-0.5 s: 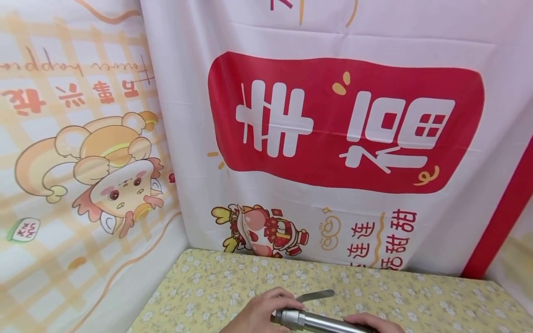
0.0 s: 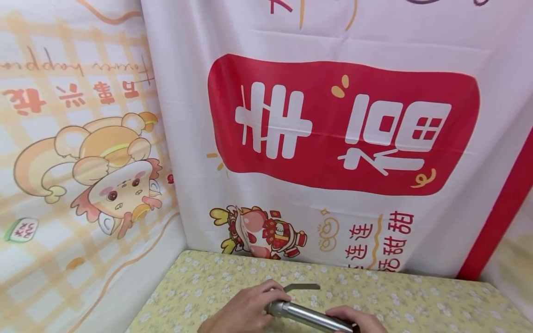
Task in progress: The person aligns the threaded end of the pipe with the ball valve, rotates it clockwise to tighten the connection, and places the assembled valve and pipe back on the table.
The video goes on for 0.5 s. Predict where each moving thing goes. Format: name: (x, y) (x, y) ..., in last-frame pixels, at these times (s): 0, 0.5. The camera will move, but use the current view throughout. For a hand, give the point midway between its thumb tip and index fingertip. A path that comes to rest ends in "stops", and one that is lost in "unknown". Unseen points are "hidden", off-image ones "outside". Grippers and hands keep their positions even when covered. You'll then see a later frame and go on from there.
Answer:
metal ball valve with lever handle: (278, 308) (268, 288)
silver metal pipe: (318, 319) (298, 305)
left hand: (282, 309) (268, 288)
right hand: (322, 322) (300, 313)

